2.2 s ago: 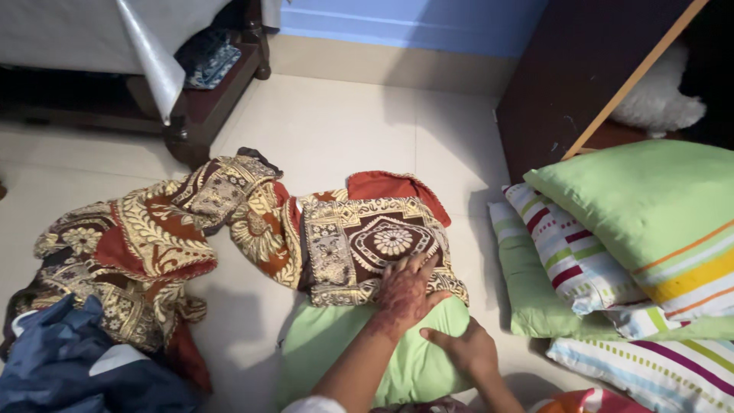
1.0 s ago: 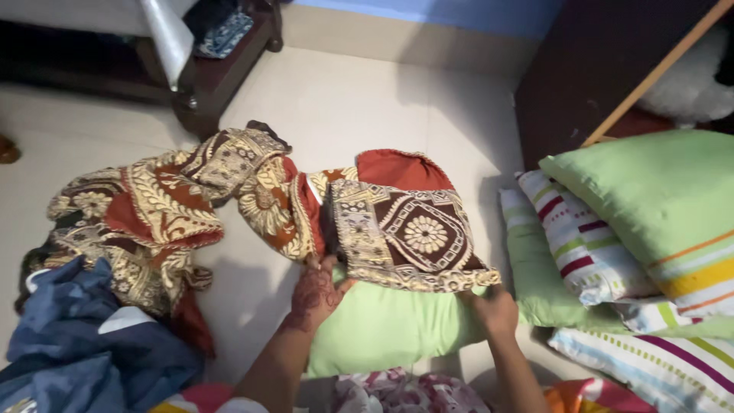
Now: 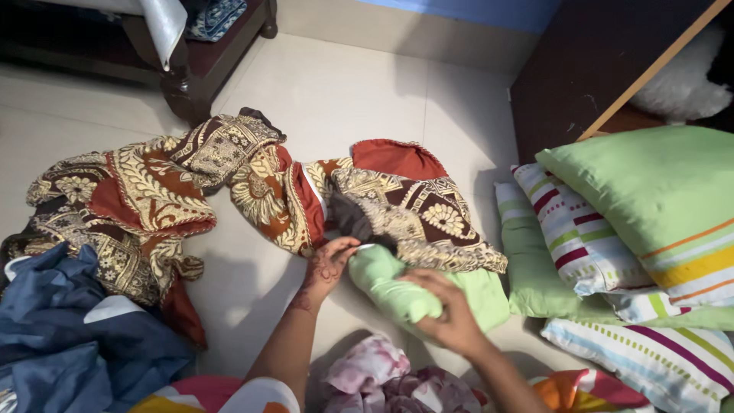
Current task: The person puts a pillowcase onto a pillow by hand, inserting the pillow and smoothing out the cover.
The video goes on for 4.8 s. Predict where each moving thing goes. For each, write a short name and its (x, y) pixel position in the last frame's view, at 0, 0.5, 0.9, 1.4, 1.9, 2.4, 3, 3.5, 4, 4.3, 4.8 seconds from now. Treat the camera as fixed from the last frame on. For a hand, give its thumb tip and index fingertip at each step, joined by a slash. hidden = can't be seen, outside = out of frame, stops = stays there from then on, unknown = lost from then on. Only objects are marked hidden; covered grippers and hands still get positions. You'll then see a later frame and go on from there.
light green pillow: (422, 296) (448, 273) (436, 280) (442, 286) (426, 266) (427, 270) (439, 247) (435, 270) (414, 293) (409, 295) (328, 331)
brown and cream medallion pillowcase: (413, 218) (416, 208) (415, 212) (411, 213) (375, 208) (382, 208) (376, 203) (375, 215) (370, 225) (363, 233) (374, 238)
left hand: (348, 252)/(353, 243) (383, 254)/(377, 241) (380, 259)/(376, 249) (369, 260)/(364, 245) (370, 239)/(352, 238) (348, 244)/(363, 219) (354, 264)/(372, 236) (370, 300)/(360, 273) (394, 296)/(379, 251) (395, 276)/(384, 236) (446, 304)/(447, 280)
right hand: (413, 324)/(401, 283) (487, 277)/(488, 247) (438, 298)/(443, 273) (403, 331)/(410, 275) (412, 303)/(395, 265) (378, 306)/(376, 269) (386, 276)/(395, 272) (454, 269)/(470, 251) (436, 289)/(443, 281) (416, 308)/(439, 273) (411, 308)/(421, 291)

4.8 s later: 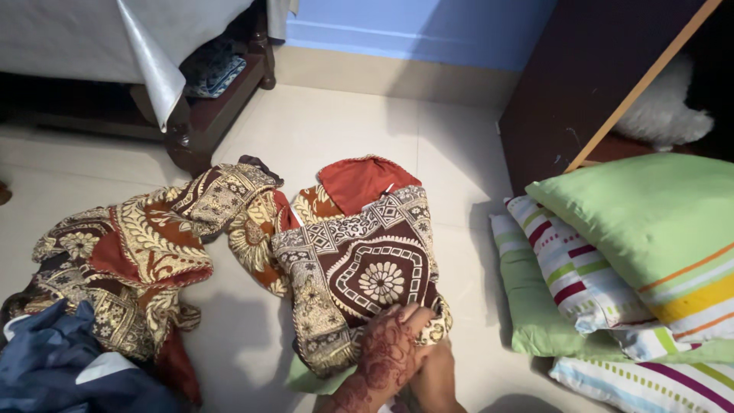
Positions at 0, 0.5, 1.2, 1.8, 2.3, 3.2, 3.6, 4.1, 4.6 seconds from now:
light green pillow: (315, 376) (485, 250) (420, 308) (418, 291) (418, 271) (400, 293) (411, 287) (415, 281) (418, 283)
brown and cream medallion pillowcase: (361, 275) (410, 205) (405, 248) (404, 248) (402, 255) (398, 256) (394, 249) stops
left hand: (434, 344)/(433, 318) (410, 309)/(396, 268) (403, 399)/(399, 348) (390, 348)/(381, 327) (384, 329)/(380, 320) (375, 317)/(376, 297) (382, 330)/(385, 306) (382, 331)/(375, 317) (377, 337)/(369, 323)
right hand: (403, 346)/(413, 329) (447, 267)/(421, 233) (401, 350)/(388, 294) (393, 324)/(393, 290) (408, 267)/(416, 254) (385, 302)/(387, 272) (402, 299)/(373, 274) (402, 303)/(379, 266) (388, 309)/(385, 304)

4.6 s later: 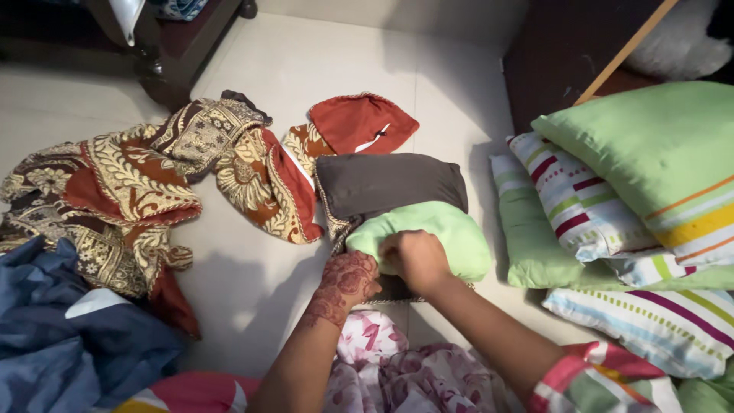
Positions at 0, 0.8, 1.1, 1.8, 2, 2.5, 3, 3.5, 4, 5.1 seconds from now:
light green pillow: (422, 233) (415, 250) (415, 248) (413, 230) (410, 232) (399, 250) (378, 258) (362, 258) (376, 265) (391, 278)
brown and cream medallion pillowcase: (392, 201) (396, 211) (395, 211) (394, 211) (391, 209) (389, 215) (384, 218) (378, 219) (372, 222) (374, 239)
left hand: (380, 288)/(371, 276) (368, 288)/(360, 279) (388, 297)/(386, 298) (455, 320)/(454, 292) (454, 310)/(462, 285) (445, 322)/(446, 312) (441, 330)/(441, 320) (403, 333)/(400, 334) (345, 297)/(346, 279) (337, 270)/(335, 270)
right hand: (392, 259)/(388, 255) (461, 270)/(458, 243) (449, 295)/(468, 249) (443, 250)/(453, 233) (451, 254)/(447, 231) (447, 288)/(444, 278) (404, 285)/(396, 276) (397, 294)/(386, 270) (399, 321)/(397, 272) (459, 247)/(453, 235)

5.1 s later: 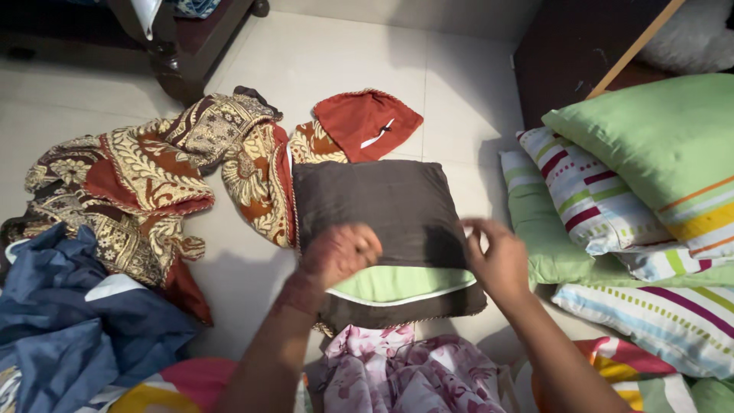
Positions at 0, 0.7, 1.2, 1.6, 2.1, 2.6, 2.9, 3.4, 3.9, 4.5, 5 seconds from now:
light green pillow: (399, 281) (399, 281) (396, 252) (420, 247) (418, 258) (408, 261) (429, 253) (420, 264) (426, 258) (391, 270) (403, 268)
brown and cream medallion pillowcase: (384, 239) (384, 239) (376, 217) (384, 214) (387, 225) (380, 225) (381, 218) (387, 226) (382, 225) (385, 221) (376, 226)
left hand: (343, 260)/(341, 261) (285, 196)/(286, 184) (363, 214)/(338, 195) (377, 226)/(374, 225) (356, 235)/(367, 231) (342, 271)/(328, 264) (331, 280)/(325, 262) (331, 280)/(333, 271) (327, 280)/(331, 271) (324, 254)/(324, 261) (394, 282)/(387, 269)
right hand: (465, 240)/(459, 229) (441, 178)/(478, 143) (445, 221)/(449, 194) (483, 240)/(485, 235) (480, 236)/(482, 236) (471, 230)/(474, 225) (370, 269)/(374, 260) (336, 290)/(344, 272) (359, 281)/(361, 269) (411, 258)/(409, 253) (390, 272)/(396, 229)

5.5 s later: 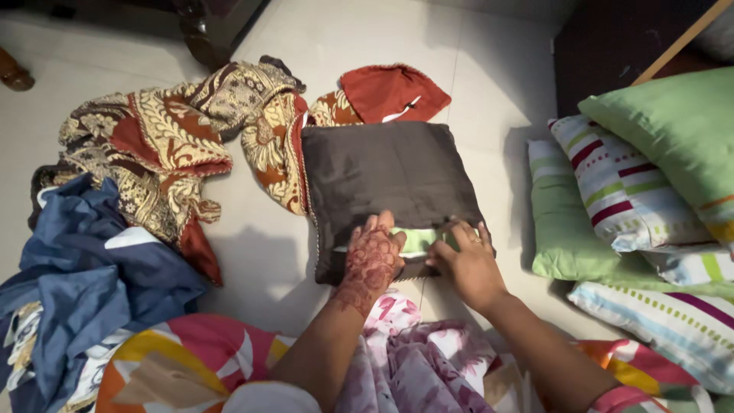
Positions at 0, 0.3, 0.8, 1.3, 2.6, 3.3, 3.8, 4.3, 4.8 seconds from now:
light green pillow: (415, 241) (412, 233) (412, 257) (412, 286) hidden hidden hidden hidden hidden
brown and cream medallion pillowcase: (392, 200) (394, 197) (398, 221) (394, 226) (414, 224) (427, 223) (418, 220) (416, 225) (417, 228)
left hand: (398, 265)/(397, 248) (396, 242)/(391, 233) (391, 247)/(384, 241) (402, 180)/(387, 152) (372, 136)/(360, 103) (432, 232)/(402, 195) (362, 195)/(329, 213) (415, 224)/(400, 192) (410, 228)/(401, 198)
right hand: (434, 268)/(435, 258) (433, 242)/(437, 234) (416, 253)/(425, 250) (407, 198)/(425, 173) (392, 297)/(374, 271) (442, 222)/(459, 197) (480, 209)/(496, 229) (426, 224)/(445, 191) (453, 226)/(466, 198)

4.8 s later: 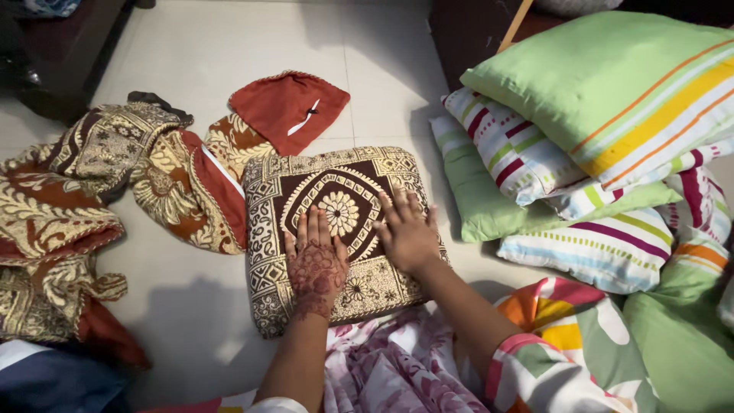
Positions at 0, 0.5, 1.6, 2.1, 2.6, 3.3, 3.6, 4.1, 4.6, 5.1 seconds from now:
light green pillow: hidden hidden hidden hidden (306, 298) (300, 305) (319, 317) (334, 297) hidden hidden
brown and cream medallion pillowcase: (344, 235) (350, 231) (367, 222) (367, 168) (339, 249) (334, 253) (334, 254) (344, 212) (369, 198) (363, 212)
left hand: (336, 237)/(319, 210) (340, 240)/(325, 210) (320, 223)/(332, 214) (292, 156)/(293, 167) (393, 189)/(360, 162) (356, 245)/(315, 214) (324, 219)/(273, 203) (286, 208)/(262, 206) (254, 192)/(257, 193) (277, 154)/(267, 130)
right hand: (378, 223)/(384, 192) (339, 248)/(334, 223) (351, 229)/(352, 210) (436, 152)/(433, 144) (433, 208)/(417, 214) (379, 227)/(392, 199) (405, 217)/(446, 219) (392, 162)/(393, 157) (368, 266)/(342, 235) (327, 272)/(340, 274)

